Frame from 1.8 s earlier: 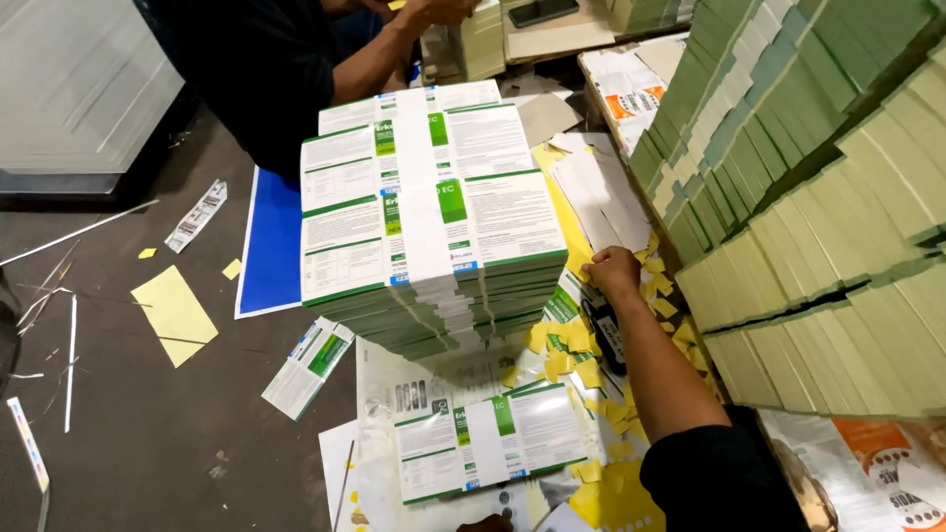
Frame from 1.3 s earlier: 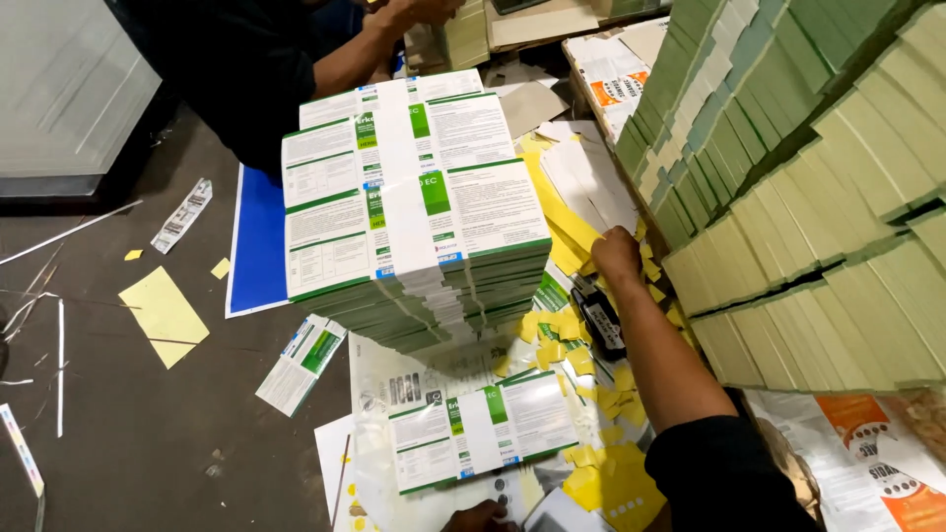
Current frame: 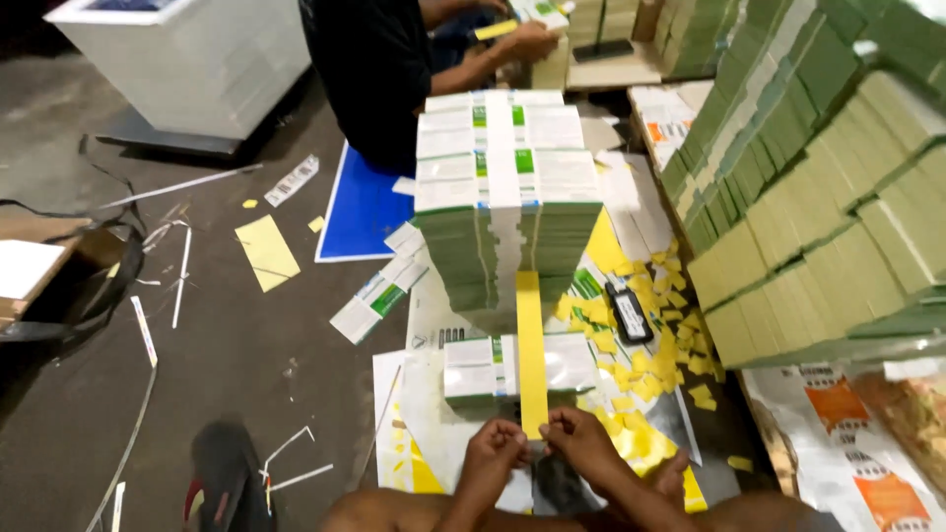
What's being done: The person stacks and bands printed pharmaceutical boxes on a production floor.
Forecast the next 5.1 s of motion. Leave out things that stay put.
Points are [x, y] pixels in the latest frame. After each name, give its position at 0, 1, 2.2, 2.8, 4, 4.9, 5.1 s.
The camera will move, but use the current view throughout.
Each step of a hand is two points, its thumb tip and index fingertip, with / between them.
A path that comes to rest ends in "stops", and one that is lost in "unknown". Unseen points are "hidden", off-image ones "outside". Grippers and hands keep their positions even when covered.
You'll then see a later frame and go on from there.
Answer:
yellow-backed white banding strip: [531, 355] [521, 367] [512, 364] [511, 365] [510, 368] [497, 359] [493, 368]
right hand: [543, 428]/[542, 428] [537, 440]/[535, 412] [550, 432]/[559, 410] [549, 436]/[555, 414] [544, 440]/[544, 405] [529, 448]/[534, 441] [532, 447]/[537, 444]

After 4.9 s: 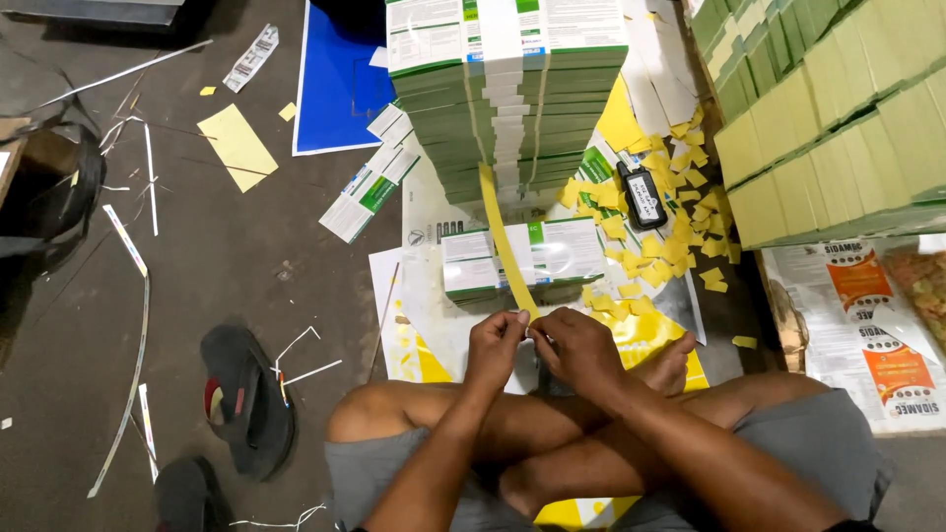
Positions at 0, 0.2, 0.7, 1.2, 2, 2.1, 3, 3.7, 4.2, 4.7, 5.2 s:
yellow-backed white banding strip: [501, 244] [496, 253] [522, 255] [523, 251] [522, 245] [522, 245] [530, 196] stops
left hand: [523, 316]/[529, 328] [527, 316]/[527, 331] [524, 317]/[528, 330] [515, 307]/[520, 324] [519, 302]/[525, 320] [518, 300]/[523, 321] [690, 337]/[696, 358] [621, 324]/[625, 338] [619, 322]/[622, 336] [609, 321]/[611, 339] [617, 325]/[618, 337]
right hand: [535, 335]/[541, 329] [538, 334]/[543, 331] [642, 256]/[653, 255] [627, 273]/[640, 241] [609, 280]/[620, 246] [611, 281]/[621, 249] outside outside outside outside outside

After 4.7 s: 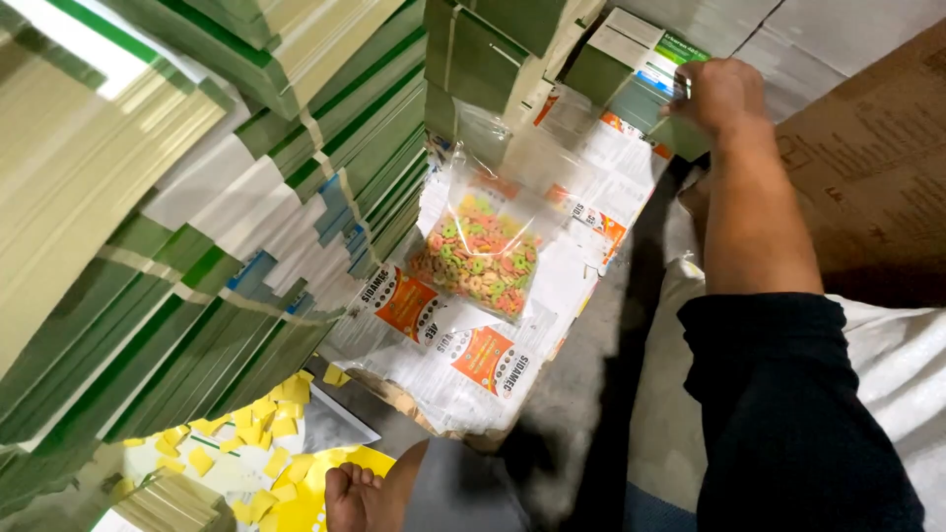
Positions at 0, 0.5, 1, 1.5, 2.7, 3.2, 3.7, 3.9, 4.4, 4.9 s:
stack of green and white printed labels: [668, 59] [668, 59] [668, 59] [669, 62] [688, 29] outside [403, 307] outside outside outside
left hand: [334, 463]/[349, 477] [338, 465]/[349, 475] [337, 465]/[350, 476] [338, 465]/[350, 474] [329, 465]/[352, 468] [332, 459]/[350, 466] outside outside outside outside
right hand: [662, 114]/[685, 88] [664, 106]/[687, 90] [668, 117]/[684, 89] [667, 109]/[686, 95] [719, 56]/[726, 54] [775, 12]/outside outside/[385, 492] outside outside outside

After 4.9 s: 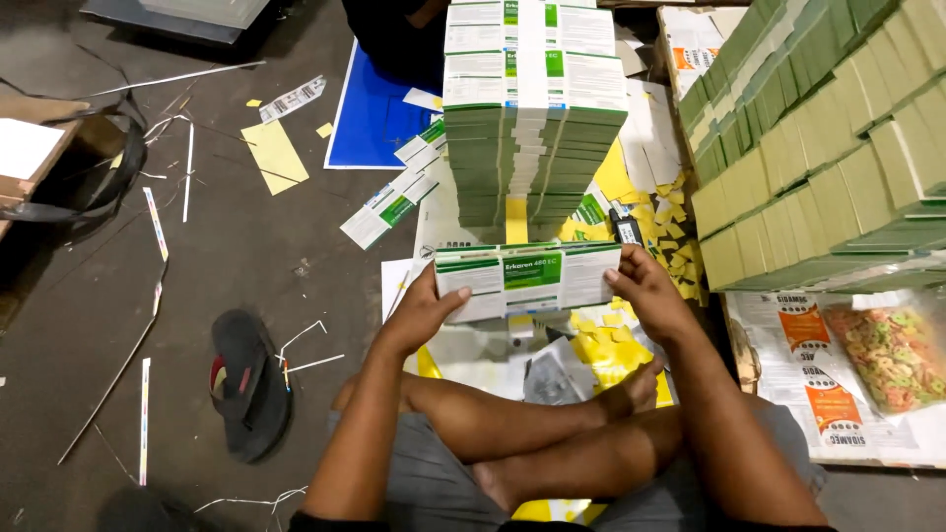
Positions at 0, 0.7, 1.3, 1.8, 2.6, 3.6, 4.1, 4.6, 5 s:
stack of green and white printed labels: [528, 279] [527, 263] [525, 263] [529, 260] [528, 265] [520, 263] stops
left hand: [466, 291]/[463, 263] [476, 280]/[439, 243] [472, 281]/[443, 246] [459, 279]/[442, 251] [455, 284]/[454, 267] [451, 276]/[449, 276] [450, 276]/[447, 275] [449, 279]/[445, 279] [456, 282]/[454, 267]
right hand: [607, 274]/[604, 256] [591, 269]/[601, 240] [584, 270]/[599, 236] [594, 268]/[600, 239] [593, 273]/[597, 270] [589, 266]/[587, 264] [587, 266]/[590, 264] [583, 266]/[589, 265] [579, 272]/[589, 266]

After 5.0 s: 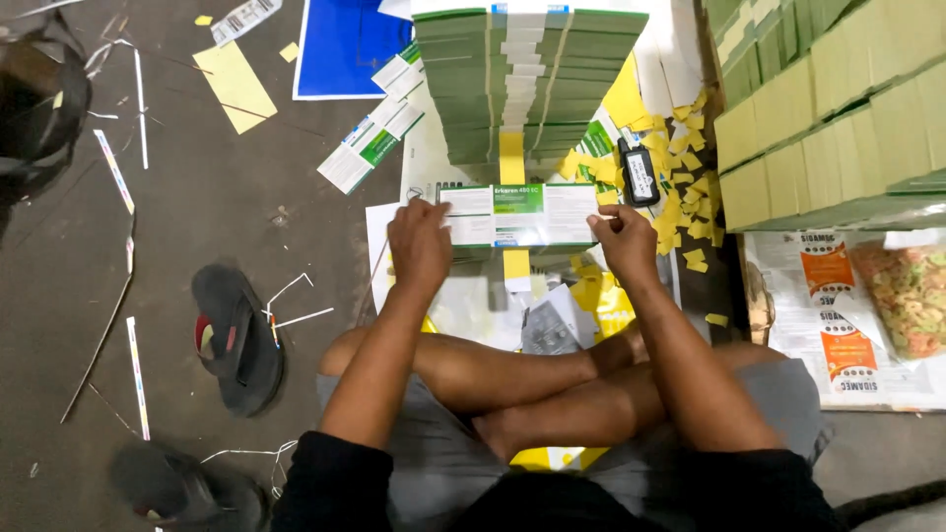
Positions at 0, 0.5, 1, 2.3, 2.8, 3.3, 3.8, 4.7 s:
left hand: [451, 232]/[448, 215] [501, 251]/[499, 239] [500, 250]/[498, 238] [499, 247]/[493, 219] [490, 253]/[502, 232] [482, 252]/[496, 217] [477, 252]/[489, 218] [477, 251]/[484, 200]
right hand: [590, 220]/[602, 212] [601, 210]/[616, 200] [520, 157]/[535, 149] [517, 248]/[506, 221] [520, 290]/[516, 278] [512, 231]/[522, 224] [510, 229]/[520, 223] [503, 228]/[527, 191]

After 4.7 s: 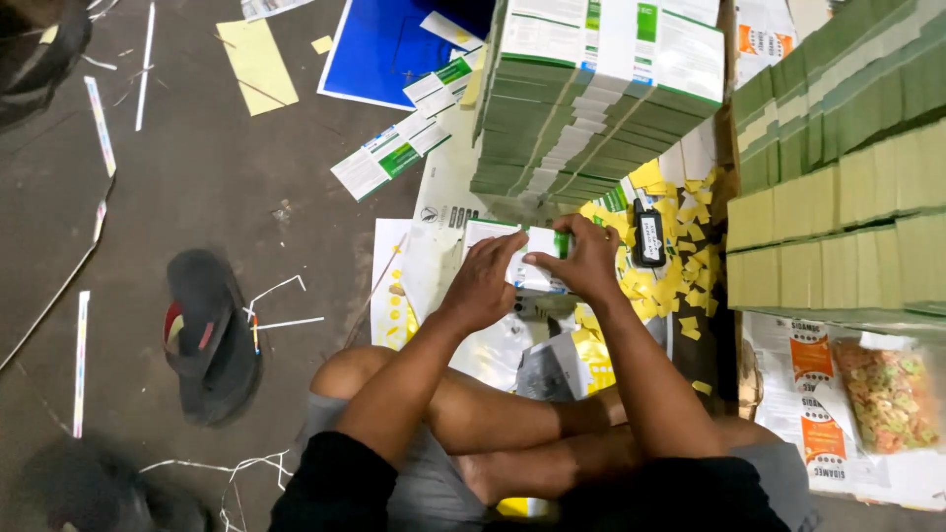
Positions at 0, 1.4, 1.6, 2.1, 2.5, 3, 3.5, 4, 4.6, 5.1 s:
yellow-backed white banding strip: hidden [666, 173] [671, 171] [717, 184] [596, 249] [553, 251] [577, 243] [580, 242] [568, 268] [572, 240]
left hand: [503, 284]/[521, 235] [504, 231]/[503, 213] [500, 232]/[499, 214] [499, 234]/[494, 213] [556, 323]/[550, 323] [535, 335]/[536, 335] [544, 340]/[547, 338] stops
right hand: [530, 263]/[558, 229] [660, 181]/[676, 176] [680, 173]/[683, 169] [692, 229]/[687, 231] [578, 322]/[576, 322] [560, 337]/[570, 318] [558, 341]/[568, 318] [557, 340]/[565, 323] [556, 339]/[569, 331] [554, 339]/[565, 323]

